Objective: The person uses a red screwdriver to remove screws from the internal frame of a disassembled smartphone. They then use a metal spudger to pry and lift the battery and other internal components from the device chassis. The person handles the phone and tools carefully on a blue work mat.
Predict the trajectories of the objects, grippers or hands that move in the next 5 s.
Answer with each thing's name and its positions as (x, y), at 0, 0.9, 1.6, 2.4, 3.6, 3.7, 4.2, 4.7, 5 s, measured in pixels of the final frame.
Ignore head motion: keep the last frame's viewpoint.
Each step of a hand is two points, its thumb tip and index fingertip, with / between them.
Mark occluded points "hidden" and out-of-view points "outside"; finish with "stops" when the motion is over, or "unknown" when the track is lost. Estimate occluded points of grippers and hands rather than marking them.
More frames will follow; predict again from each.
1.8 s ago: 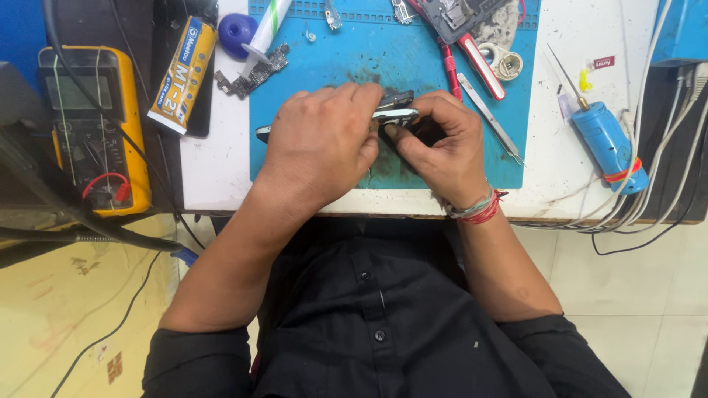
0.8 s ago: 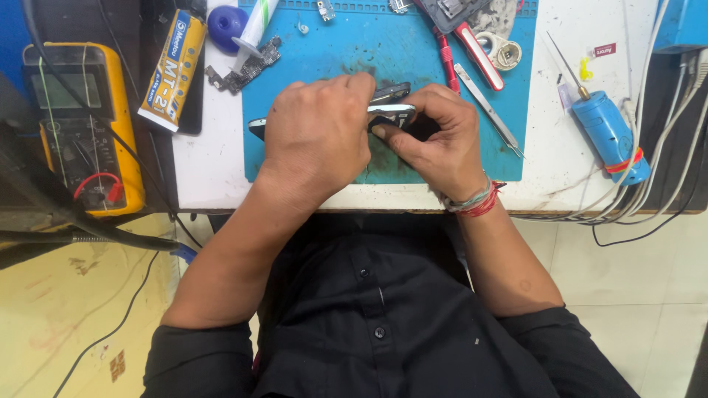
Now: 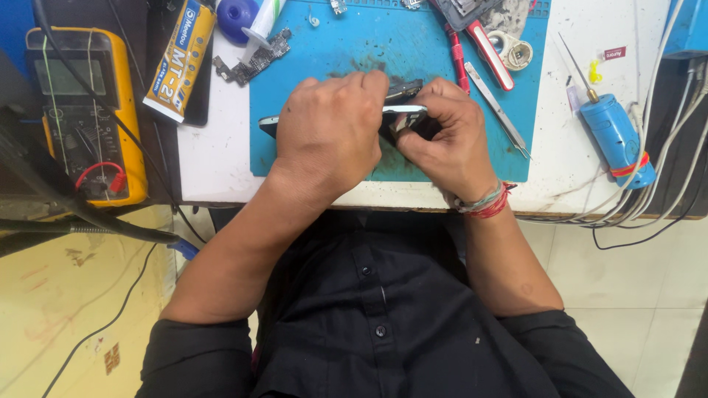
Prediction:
opened smartphone: (343, 117) (362, 65) (348, 71) (316, 66) (322, 70) stops
left hand: (361, 117)/(369, 103) (374, 58)/(366, 32) (360, 66)/(347, 45) (293, 61)/(288, 31) (318, 67)/(304, 45) (313, 67)/(301, 41) (309, 69)/(300, 37) (313, 80)/(289, 42) (323, 93)/(287, 52)
right hand: (404, 132)/(402, 122) (385, 104)/(414, 81) (377, 110)/(404, 111) (378, 140)/(407, 128) (372, 134)/(392, 104) (371, 139)/(392, 103) (372, 141)/(395, 100) (385, 131)/(403, 96) (408, 121)/(401, 111)

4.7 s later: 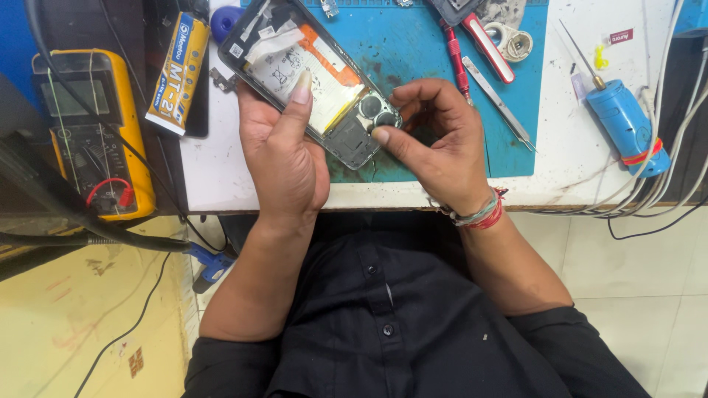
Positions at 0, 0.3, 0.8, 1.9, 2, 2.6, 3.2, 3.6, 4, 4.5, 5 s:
opened smartphone: (309, 80) (311, 79) (372, 120) (391, 129) stops
red screwdriver: (457, 61) (457, 61) (457, 61) (547, 67) (488, 107) (401, 158) (348, 175) (357, 159) (373, 143) (448, 124) (489, 114)
left hand: (302, 86)/(276, 49) (313, 98)/(275, 59) (370, 101)/(359, 41) (371, 114)/(377, 54) (356, 171)/(336, 85) (363, 172)/(325, 97) (361, 173)/(321, 98) (364, 171)/(322, 98) (365, 173)/(323, 97) (363, 177)/(339, 116) (307, 139)/(310, 157)
right hand: (379, 133)/(396, 97) (403, 121)/(396, 111) (482, 84)/(496, 78) (526, 73)/(554, 50) (472, 116)/(548, 71) (394, 169)/(427, 142) (342, 183)/(350, 178) (366, 162)/(369, 154) (386, 138)/(388, 118) (469, 112)/(509, 85) (508, 104)/(551, 74)

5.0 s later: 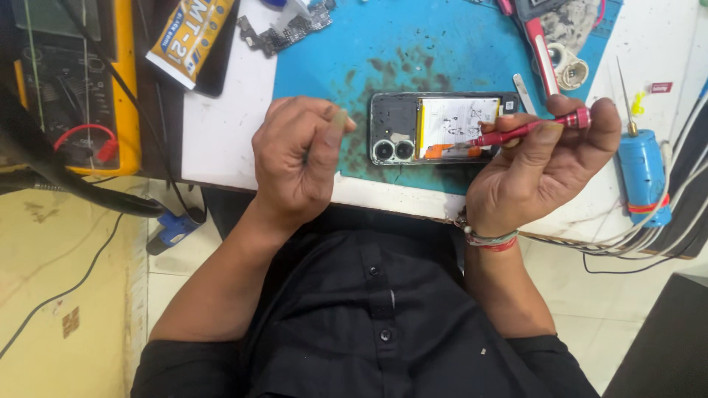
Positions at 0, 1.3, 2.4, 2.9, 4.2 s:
opened smartphone: (442, 128) (442, 128) (417, 81) (434, 108) (423, 120)
red screwdriver: (525, 130) (537, 34) (555, 70) stops
left hand: (344, 122)/(338, 142) (377, 147)/(352, 69) (449, 107)/outside (453, 138)/outside (449, 176)/(406, 36)
right hand: (553, 126)/(600, 106) (541, 59)/(554, 32) (454, 155)/(465, 104) (471, 167)/(504, 87) (452, 139)/(485, 104)

